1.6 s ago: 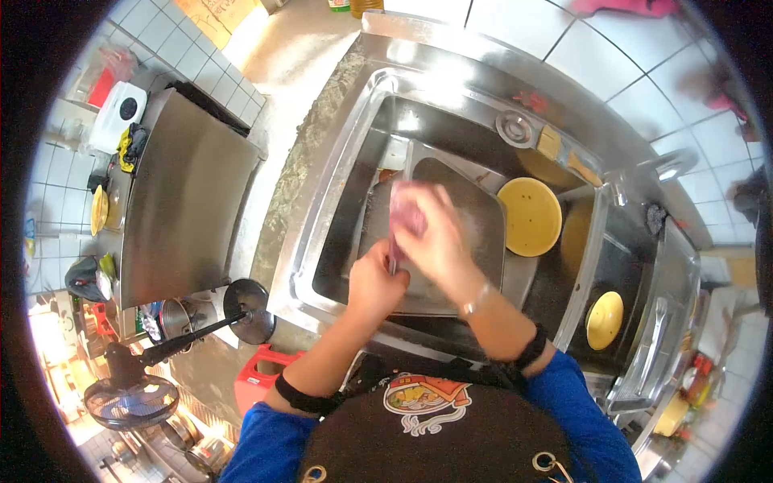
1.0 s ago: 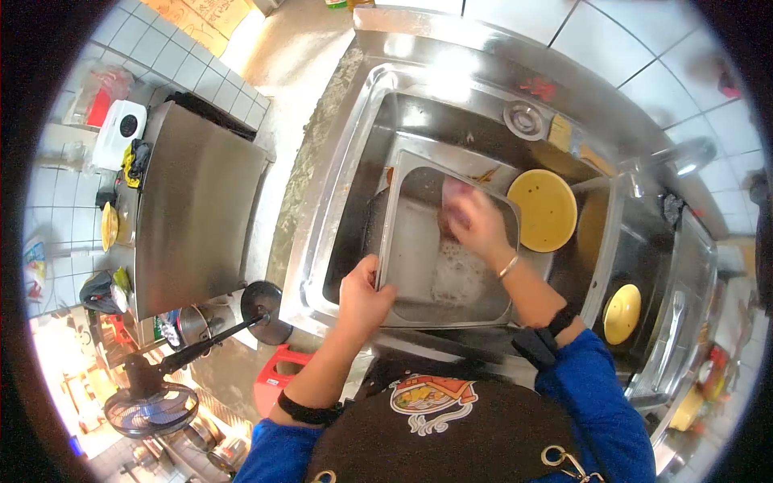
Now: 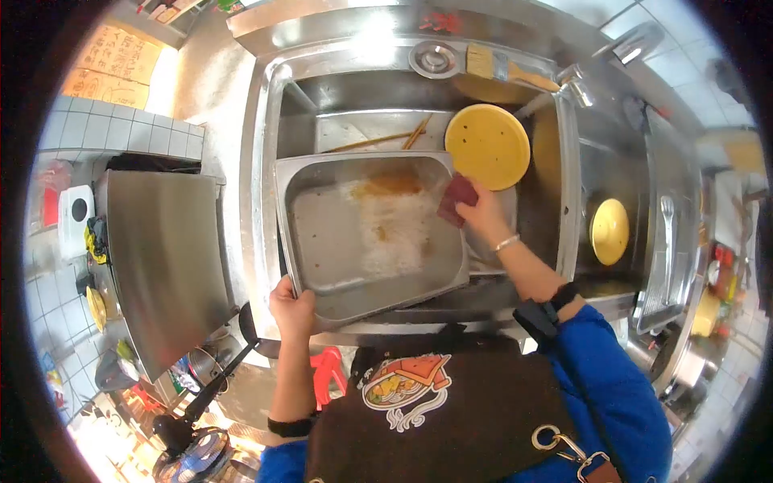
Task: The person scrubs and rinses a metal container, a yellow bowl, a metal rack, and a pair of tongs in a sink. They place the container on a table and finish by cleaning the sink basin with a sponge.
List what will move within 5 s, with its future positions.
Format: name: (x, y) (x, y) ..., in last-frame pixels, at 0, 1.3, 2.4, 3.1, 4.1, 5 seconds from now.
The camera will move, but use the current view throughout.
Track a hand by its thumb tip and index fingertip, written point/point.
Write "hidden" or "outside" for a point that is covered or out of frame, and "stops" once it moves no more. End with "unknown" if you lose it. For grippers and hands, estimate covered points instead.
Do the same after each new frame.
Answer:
rectangular metal container: (372, 235) (380, 227) (400, 235) (387, 229) (389, 229) (345, 204)
maroon and yellow sponge: (457, 200) (465, 148) (331, 187) (330, 210) (351, 300) (506, 179)
left hand: (307, 292)/(310, 283) (318, 287)/(319, 274) (337, 288)/(340, 274) (328, 266)/(329, 278) (326, 269)/(324, 275) (246, 272)/(254, 263)
right hand: (461, 202)/(465, 178) (458, 162)/(458, 138) (339, 198)/(336, 181) (327, 203)/(329, 196) (364, 304)/(347, 294) (500, 183)/(502, 179)

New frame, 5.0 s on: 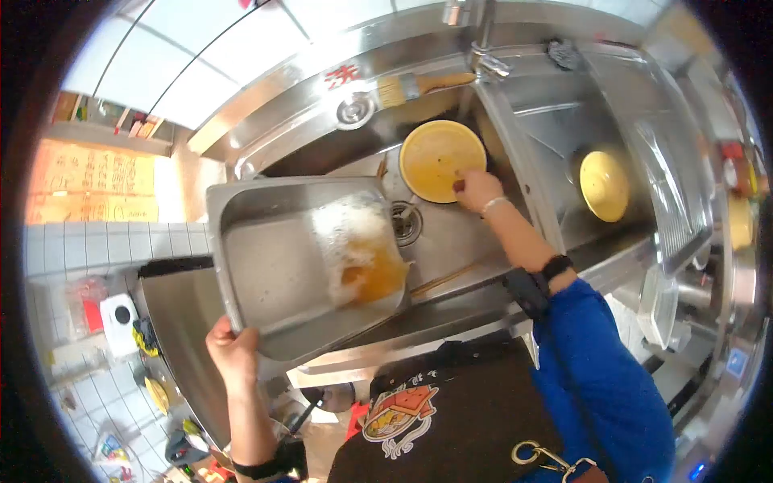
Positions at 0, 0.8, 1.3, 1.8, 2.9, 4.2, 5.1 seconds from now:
rectangular metal container: (308, 263) (318, 252) (326, 224) (314, 209) (273, 313) (357, 337) (315, 339)
maroon and yellow sponge: (463, 185) (432, 272) (440, 207) (448, 189) (418, 219) (326, 243) (249, 235)
wide yellow bowl: (442, 161) (424, 225) (417, 240) stops
left hand: (249, 331)/(251, 323) (256, 316)/(255, 308) (293, 313)/(289, 323) (274, 332)/(264, 352) (253, 340)/(244, 315) (299, 354)/(312, 334) (292, 397)/(312, 395)
right hand: (458, 190)/(460, 185) (425, 274)/(415, 263) (410, 185)/(416, 187) (409, 172)/(409, 159) (418, 223)/(401, 207) (293, 248)/(275, 209) (253, 249)/(231, 222)

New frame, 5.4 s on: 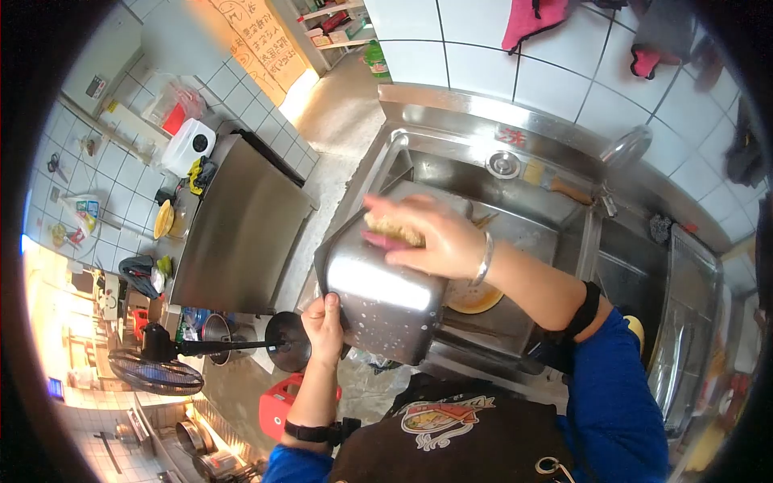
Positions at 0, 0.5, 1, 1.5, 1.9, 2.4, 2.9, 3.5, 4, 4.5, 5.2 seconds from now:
rectangular metal container: (386, 283) (379, 270) (374, 266) (374, 280) (391, 304) (368, 310) (363, 298) (355, 288) (388, 306) (368, 301) (360, 302)
maroon and yellow sponge: (390, 232) (445, 189) (427, 175) (337, 215) (392, 277) (456, 266) (485, 302) (481, 291) (503, 281) (473, 305) (471, 275)
left hand: (331, 294)/(343, 307) (305, 308)/(313, 321) (290, 284)/(309, 280) (293, 291)/(310, 284) (320, 305)/(337, 300) (291, 306)/(307, 296) (311, 342)/(301, 314) (257, 288)/(270, 276) (282, 318)/(279, 324) (315, 359)/(309, 337) (293, 346)/(286, 333)
right hand: (396, 254)/(375, 212) (434, 201)/(428, 196) (418, 180)/(416, 166) (337, 233)/(338, 207) (399, 287)/(399, 263) (454, 263)/(461, 255) (450, 290)/(457, 271) (448, 277)/(448, 253) (498, 239)/(478, 239) (470, 271)/(460, 265) (463, 282)/(469, 268)

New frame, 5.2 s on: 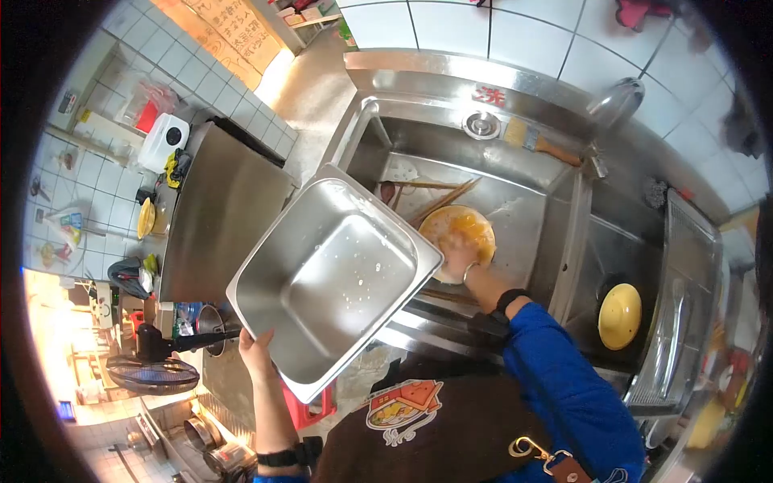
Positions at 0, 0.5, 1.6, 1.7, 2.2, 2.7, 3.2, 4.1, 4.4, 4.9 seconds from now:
rectangular metal container: (335, 280) (349, 269) (366, 277) (368, 278) (350, 194) (453, 210) (446, 213) (468, 221) (479, 216) (546, 228)
maroon and yellow sponge: (452, 244) (473, 241) (398, 289) (376, 300) (476, 267) (507, 285) hidden hidden hidden hidden
left hand: (270, 332)/(262, 319) (276, 322)/(268, 306) (305, 309)/(303, 290) (308, 310)/(307, 295) (290, 284)/(288, 298) (368, 233)/(361, 213) (389, 192)/(384, 180) (440, 192)/(432, 179) (363, 218)/(368, 207) (461, 200)/(448, 210)
right hand: (447, 252)/(451, 236) (481, 236)/(476, 227) (416, 281)/(408, 267) (380, 286)/(379, 270) (465, 278)/(459, 267) (606, 160)/(605, 163) (521, 221)/(527, 226) (506, 247)/(503, 254) (553, 226)/(550, 222) (607, 256)/(605, 260)

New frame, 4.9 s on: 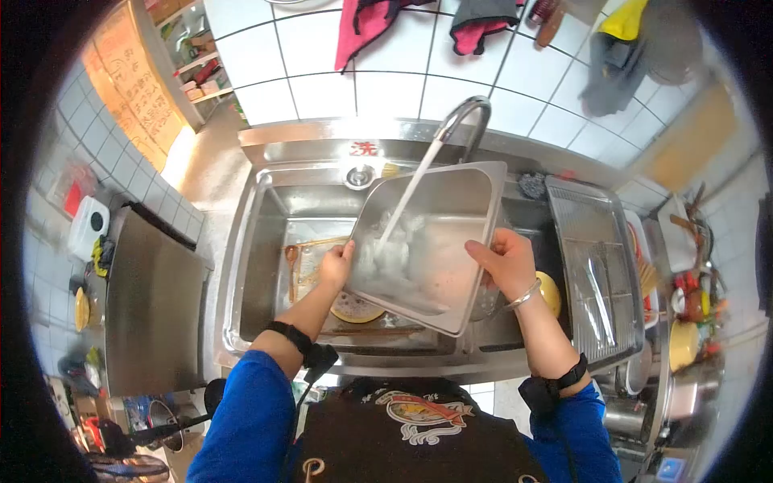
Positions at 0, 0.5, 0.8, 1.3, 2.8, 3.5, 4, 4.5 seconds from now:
rectangular metal container: (425, 245) (444, 256) (390, 257) (328, 211) (376, 230) (403, 260) (401, 275) (395, 263)
left hand: (353, 245)/(344, 257) (359, 252)/(358, 252) (314, 224)/(315, 220) (294, 236)/(289, 234) (309, 259)/(305, 266) (316, 237)/(310, 238) (314, 220)/(323, 224) (313, 201)/(312, 200)
right hand: (472, 245)/(474, 249) (535, 207)/(539, 227) (492, 257)/(485, 262) (368, 243)/(364, 254) (445, 233)/(452, 235) (503, 236)/(498, 243) (497, 272)/(484, 275) (488, 278)/(479, 279)

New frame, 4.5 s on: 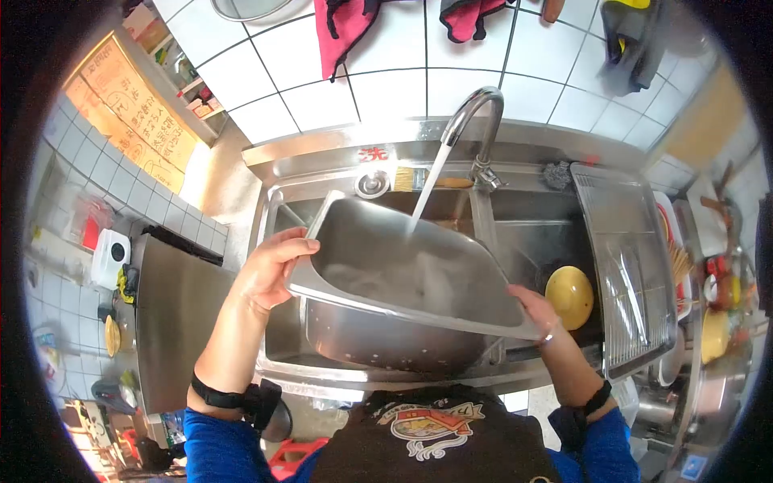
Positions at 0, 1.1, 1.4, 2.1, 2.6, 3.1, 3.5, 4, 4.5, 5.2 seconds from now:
rectangular metal container: (408, 287) (382, 265) (399, 248) (369, 256) (365, 269) (461, 266) (493, 265) (450, 265) (364, 266) (383, 291)
left hand: (310, 236)/(310, 233) (330, 303)/(318, 288) (361, 233)/(363, 229) (343, 293)/(344, 273) (302, 306)/(312, 290) (364, 274)/(384, 275) (419, 254)/(429, 256) (377, 260)/(386, 264) (269, 252)/(286, 263) (359, 275)/(328, 256)
right hand: (512, 289)/(503, 289) (447, 256)/(450, 249) (459, 275)/(472, 280) (439, 272)/(427, 268) (453, 268)/(448, 270) (535, 268)/(523, 263) (547, 274)/(534, 269) (523, 253)/(509, 247) (443, 232)/(425, 232) (460, 235)/(442, 252)

